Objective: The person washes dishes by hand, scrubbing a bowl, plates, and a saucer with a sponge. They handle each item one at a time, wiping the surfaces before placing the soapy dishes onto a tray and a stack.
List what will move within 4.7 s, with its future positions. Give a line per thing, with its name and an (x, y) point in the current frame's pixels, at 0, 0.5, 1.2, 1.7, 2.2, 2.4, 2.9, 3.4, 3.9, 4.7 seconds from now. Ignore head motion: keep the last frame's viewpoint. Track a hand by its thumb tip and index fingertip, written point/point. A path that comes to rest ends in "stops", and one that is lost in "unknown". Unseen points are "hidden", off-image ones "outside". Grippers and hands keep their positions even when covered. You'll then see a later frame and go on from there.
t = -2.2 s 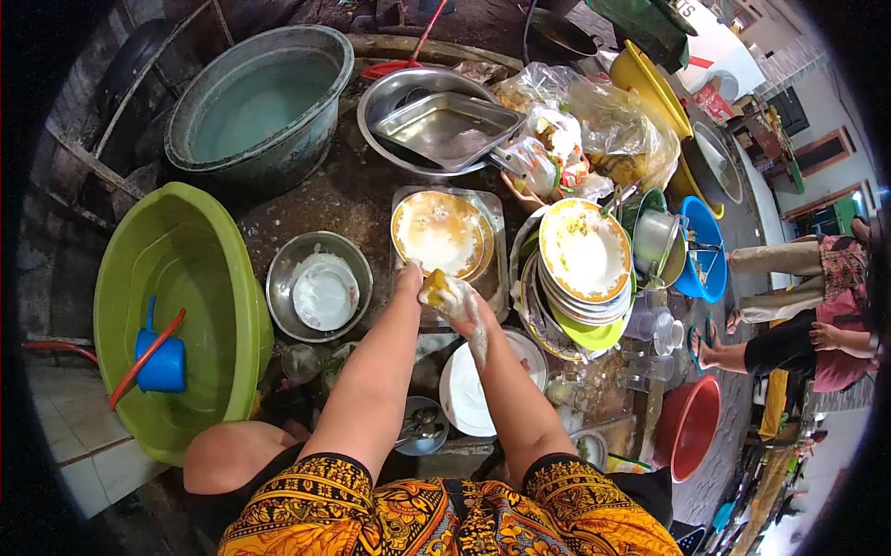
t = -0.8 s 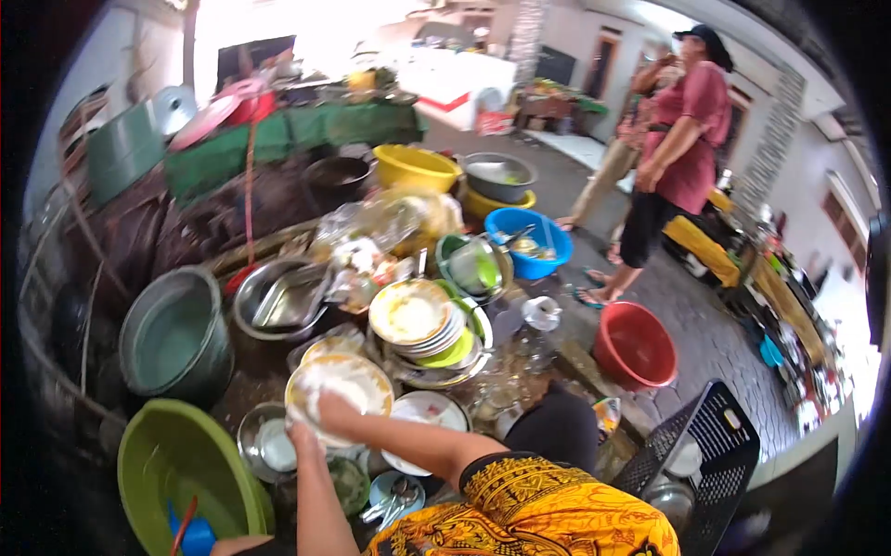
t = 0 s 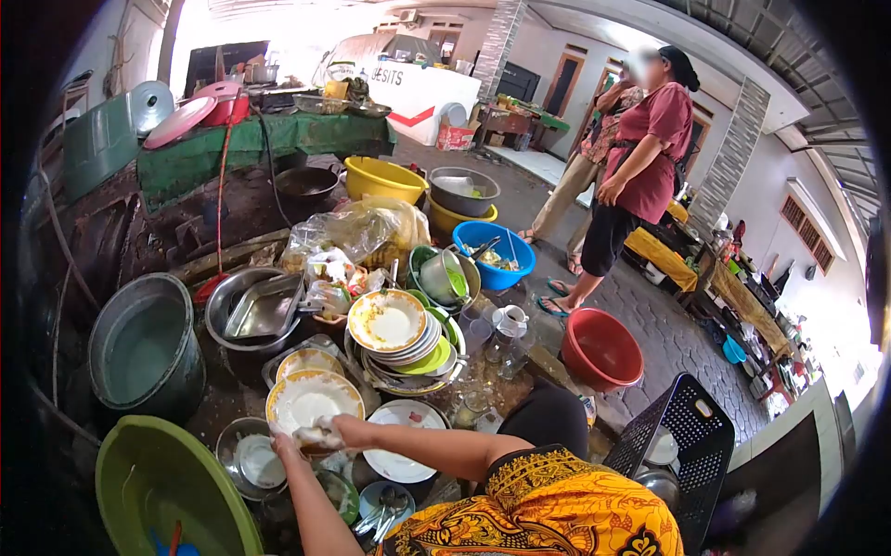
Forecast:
soapy yellow sponge: (319, 434) (311, 416) (338, 426) (338, 428) (329, 447) (349, 383) (349, 411) (324, 392) (374, 373) hidden
orange-rimmed white plate: (315, 410) (332, 400) (333, 409) (330, 409) (328, 414) (330, 410) (321, 412) (351, 413) (323, 393) (323, 390)
left hand: (277, 426)/(283, 420) (281, 408)/(292, 407) (287, 417)/(298, 413) (286, 416)/(298, 413) (286, 419)/(297, 414) (285, 415)/(294, 412) (283, 417)/(286, 417) (302, 409)/(303, 403) (293, 408)/(290, 403) (306, 413)/(302, 406)
right hand: (328, 445)/(320, 431) (321, 437)/(315, 418) (350, 428)/(340, 416) (357, 441)/(343, 427) (339, 457)/(326, 445) (350, 407)/(351, 402) (360, 428)/(350, 413) (340, 417)/(334, 407) (365, 358)/(353, 361) (340, 368)/(318, 374)

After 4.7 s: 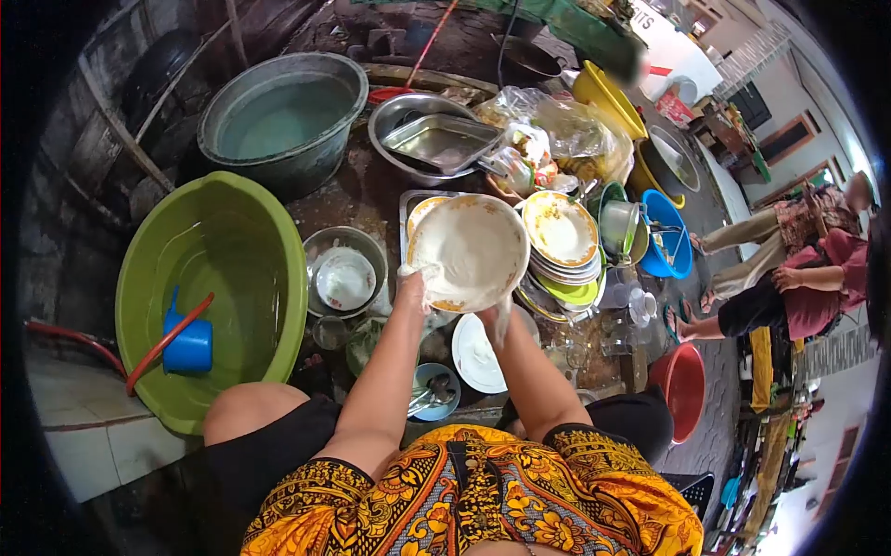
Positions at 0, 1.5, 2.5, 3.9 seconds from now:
soapy yellow sponge: hidden (454, 258) (473, 249) (605, 295)
orange-rimmed white plate: (468, 253) (366, 273) (354, 266) (354, 266)
left hand: (439, 266)/(436, 256) (353, 289)/(351, 287) (382, 293)/(394, 295) (421, 235)/(424, 237)
right hand: (512, 248)/(482, 238) (444, 269)/(457, 254) (473, 238)/(469, 238) (606, 299)/(608, 270)

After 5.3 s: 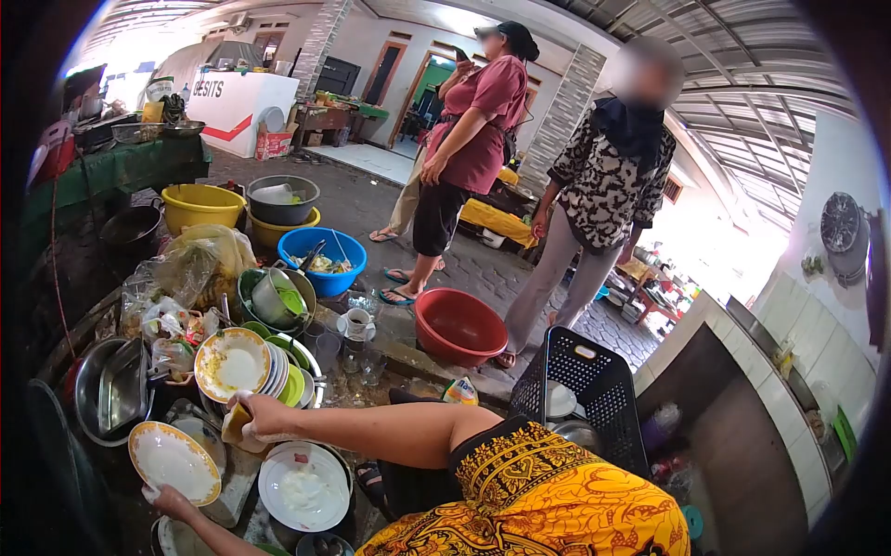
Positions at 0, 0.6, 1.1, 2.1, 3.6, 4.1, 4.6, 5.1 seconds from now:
soapy yellow sponge: (241, 423) (242, 425) (229, 426) (184, 515) (207, 503) (207, 502) (211, 506) (205, 498)
orange-rimmed white plate: (174, 463) (179, 461) (177, 454) (178, 490) (190, 472) (202, 464) stops
left hand: (156, 485)/(147, 482) (152, 475)/(147, 473) (148, 475)/(147, 473) (152, 520)/(150, 507) (158, 499)/(159, 485) (169, 494)/(174, 485) (168, 494)/(170, 481) (171, 491)/(175, 476)
right hand: (250, 433)/(234, 407) (252, 436)/(236, 410) (246, 432)/(219, 407) (210, 532)/(190, 511) (220, 507)/(199, 495) (226, 511)/(216, 504) (224, 520)/(201, 506) (230, 515)/(223, 503)

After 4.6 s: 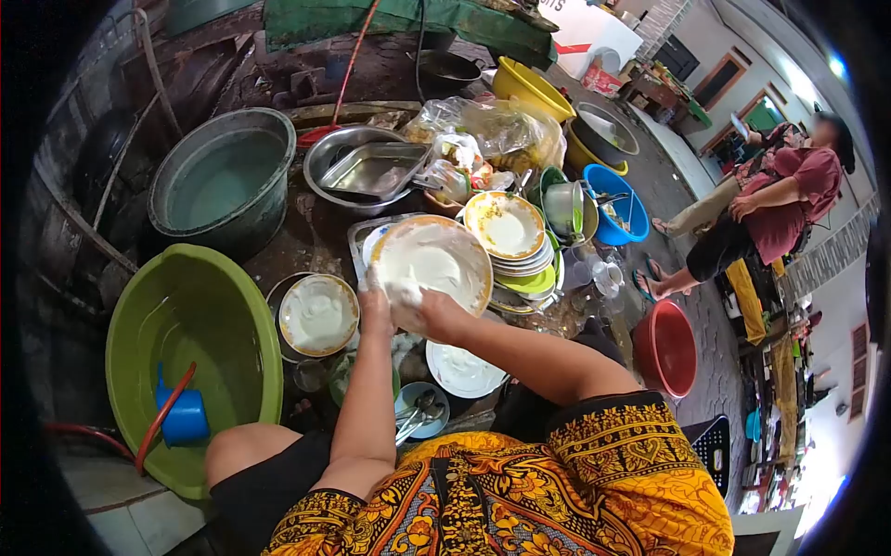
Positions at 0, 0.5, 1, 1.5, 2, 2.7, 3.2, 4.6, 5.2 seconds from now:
soapy yellow sponge: (406, 302) (404, 292) (405, 284) (407, 283) (408, 280) (451, 297) (453, 287) hidden hidden
orange-rimmed white plate: (430, 272) (440, 272) (434, 279) (438, 278) (444, 280) (420, 254) (420, 250) (470, 258) (424, 247)
left hand: (373, 264)/(382, 258) (381, 264)/(394, 258) (377, 268)/(388, 265) (382, 266)/(395, 264) (389, 264)/(402, 260) (385, 266)/(382, 257) (383, 260)/(375, 247) (452, 277)/(456, 261) (387, 266)/(403, 259)
right hand: (405, 319)/(397, 295) (411, 320)/(414, 308) (413, 304)/(415, 295) (409, 307)/(405, 290) (410, 309)/(407, 297) (453, 283)/(443, 282) (456, 273)/(448, 273) (505, 252)/(486, 242) (463, 262)/(444, 246)

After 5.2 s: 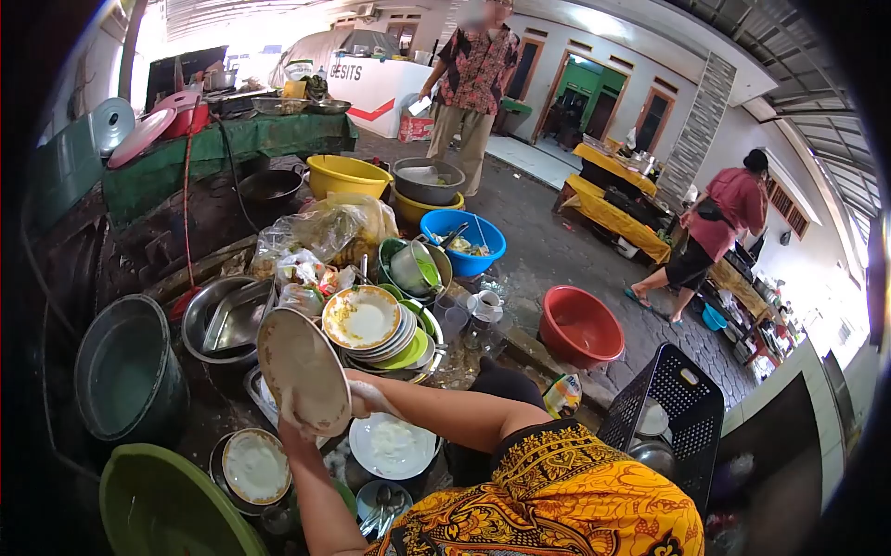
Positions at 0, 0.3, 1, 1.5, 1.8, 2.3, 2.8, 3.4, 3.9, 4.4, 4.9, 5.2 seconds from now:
soapy yellow sponge: hidden hidden (323, 331) (328, 368) (318, 400) (322, 395) (324, 382) (343, 373) (353, 360) (369, 361) (379, 358) (378, 359)
orange-rimmed white plate: (303, 371) (307, 373) (301, 373) (305, 383) (338, 385) (334, 391) (240, 445) (255, 461) stops
left hand: (282, 401)/(293, 389) (313, 402)/(307, 383) (259, 398)/(268, 384) (262, 401)/(272, 388) (285, 391)/(291, 379) (291, 394)/(294, 385) (243, 458)/(242, 456) (291, 467)/(282, 463) (264, 476)/(270, 476) (274, 424)/(277, 422) (281, 413)/(283, 412) (288, 412)/(287, 414)
right hand: (309, 381)/(292, 374) (324, 350)/(308, 347) (323, 346)/(321, 322) (337, 389)/(332, 382) (326, 419)/(315, 403) (330, 420)/(320, 401) (333, 387)/(336, 374) (356, 377)/(357, 369) (373, 370)/(366, 361) (388, 380)/(367, 360) stops

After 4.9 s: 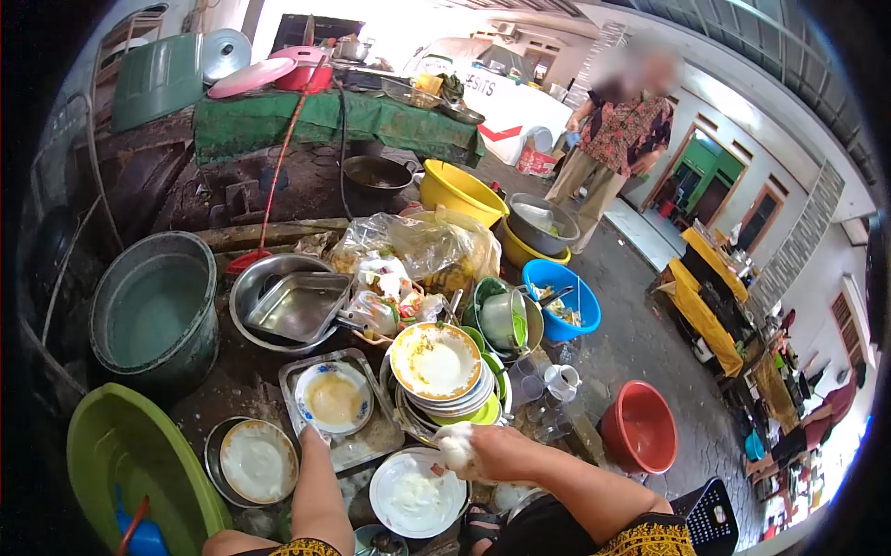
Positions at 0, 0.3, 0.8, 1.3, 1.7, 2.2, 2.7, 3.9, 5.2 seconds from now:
soapy yellow sponge: (455, 448) (454, 450) (457, 450) (458, 452) (460, 449) (450, 418) (356, 428) (363, 459) (366, 461)
white plate with blue flowers: (334, 398) (334, 394) (335, 392) (337, 387) (335, 397) (322, 378) (349, 422) (379, 427) (369, 414)
left hand: (309, 417)/(311, 415) (317, 420)/(315, 420) (323, 413)/(308, 407) (331, 404)/(316, 401) (318, 415)/(310, 409) (293, 394)/(283, 377) (290, 421)/(300, 407) (320, 425)/(328, 408) (310, 414)/(325, 401)
right hand: (465, 476)/(445, 443) (460, 475)/(444, 443) (468, 477)/(444, 442) (466, 479)/(446, 446) (468, 477)/(451, 452) (449, 441)/(465, 423) (355, 451)/(356, 414) (383, 479)/(378, 465) (365, 469)/(369, 461)

